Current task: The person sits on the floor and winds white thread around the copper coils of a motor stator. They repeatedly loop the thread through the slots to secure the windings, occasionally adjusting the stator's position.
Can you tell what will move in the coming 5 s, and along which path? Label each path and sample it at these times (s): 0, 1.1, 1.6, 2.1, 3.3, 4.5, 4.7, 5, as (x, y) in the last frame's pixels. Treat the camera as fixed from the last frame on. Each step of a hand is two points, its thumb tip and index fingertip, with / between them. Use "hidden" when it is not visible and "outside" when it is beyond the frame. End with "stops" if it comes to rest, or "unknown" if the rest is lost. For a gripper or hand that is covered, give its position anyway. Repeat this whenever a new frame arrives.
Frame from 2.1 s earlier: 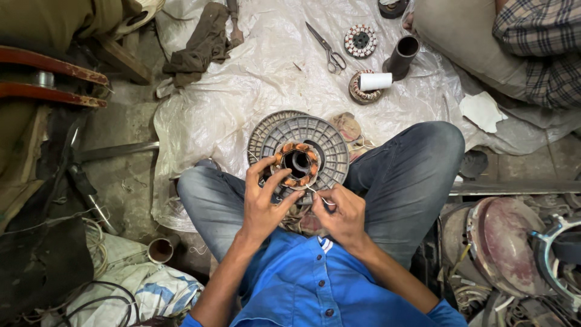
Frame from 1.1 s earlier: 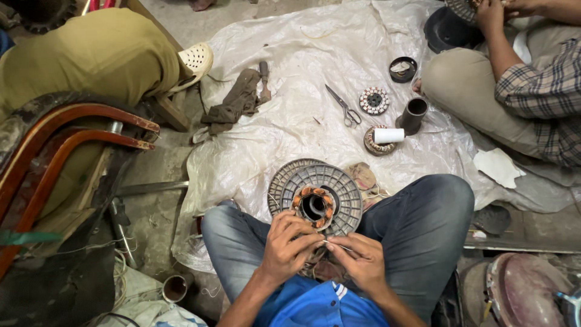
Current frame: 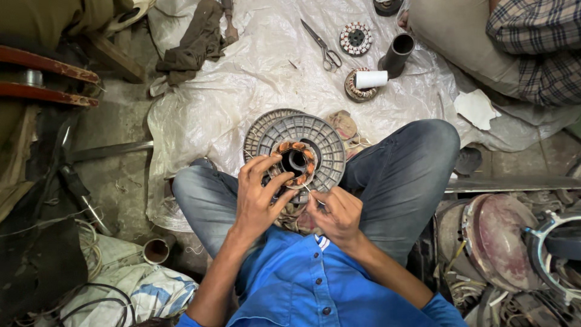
motor stator with copper coils: (293, 164) (291, 164) (291, 163) (292, 171) (284, 165) stops
white binding thread: (312, 193) (315, 194) (311, 194) (367, 218) (301, 187) (303, 189) (305, 183) (307, 197)
left hand: (294, 192)/(290, 174) (295, 193)/(290, 175) (297, 192)/(290, 174) (301, 198)/(289, 170) (295, 198)/(272, 165) stops
right hand: (309, 195)/(315, 195) (308, 191)/(313, 189) (305, 195)/(307, 191) outside/(463, 316) (309, 195)/(316, 191) (309, 192)/(313, 187) (312, 187)/(317, 185) (318, 204)/(322, 198)

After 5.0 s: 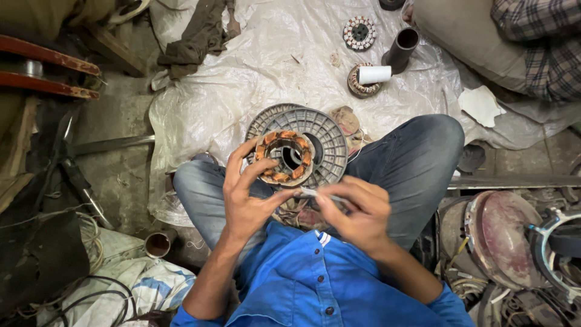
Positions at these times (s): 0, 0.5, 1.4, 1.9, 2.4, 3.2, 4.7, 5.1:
motor stator with copper coils: (284, 158) (286, 165) (285, 163) (282, 158) (282, 158) (283, 158) (296, 167) (302, 167)
white binding thread: (310, 192) (362, 206) (362, 202) (306, 189) (304, 181) (298, 217) (307, 192) (310, 192)
left hand: (296, 191)/(274, 161) (298, 198)/(276, 168) (299, 198)/(275, 167) (295, 192)/(271, 160) (295, 195)/(270, 160) (297, 194)/(271, 161) (303, 193)/(300, 182) (308, 194)/(302, 180)
right hand: (321, 199)/(325, 192) outside/(469, 308) (469, 320)/(464, 311) (315, 193)/(321, 189) (311, 186)/(317, 182) (305, 216)/(311, 213) (314, 195)/(317, 191) (318, 193)/(321, 190)

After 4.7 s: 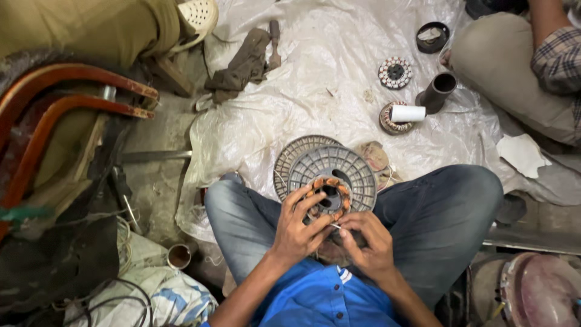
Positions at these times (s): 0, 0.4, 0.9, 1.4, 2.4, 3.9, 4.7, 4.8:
motor stator with copper coils: (327, 200) (333, 201) (332, 194) (320, 197) (318, 212) (321, 199) stops
white binding thread: (335, 226) (338, 227) (353, 213) (356, 215) (334, 223) (335, 214) (337, 214) (333, 217)
left hand: (331, 227)/(330, 215) (336, 228)/(332, 214) (338, 223)/(333, 206) (322, 217)/(314, 201) (322, 239)/(313, 215) (322, 216)/(324, 207) stops
right hand: (343, 230)/(346, 226) (347, 229)/(350, 226) (363, 219)/(366, 219) (363, 220)/(367, 219) (339, 226)/(346, 223) (339, 219)/(342, 213) (339, 218)/(345, 214) (335, 223)/(340, 217)

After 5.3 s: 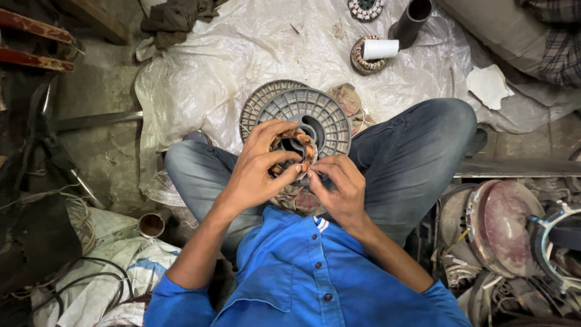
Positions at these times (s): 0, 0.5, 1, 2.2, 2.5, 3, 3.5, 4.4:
motor stator with copper coils: (291, 154) (293, 152) (301, 154) (304, 151) stops
left hand: (295, 169)/(296, 160) (287, 167)/(281, 162) (303, 170)/(299, 167) (299, 179)/(297, 176) (298, 180)/(296, 177) (298, 181)/(295, 165) (298, 181)/(295, 172) (296, 182)/(294, 172)
right hand: (311, 173)/(315, 166) (312, 180)/(313, 171) (307, 192)/(310, 185) (309, 177)/(308, 169) (310, 182)/(307, 173) (324, 188)/(307, 176) (308, 181)/(308, 170) (311, 168)/(316, 160)

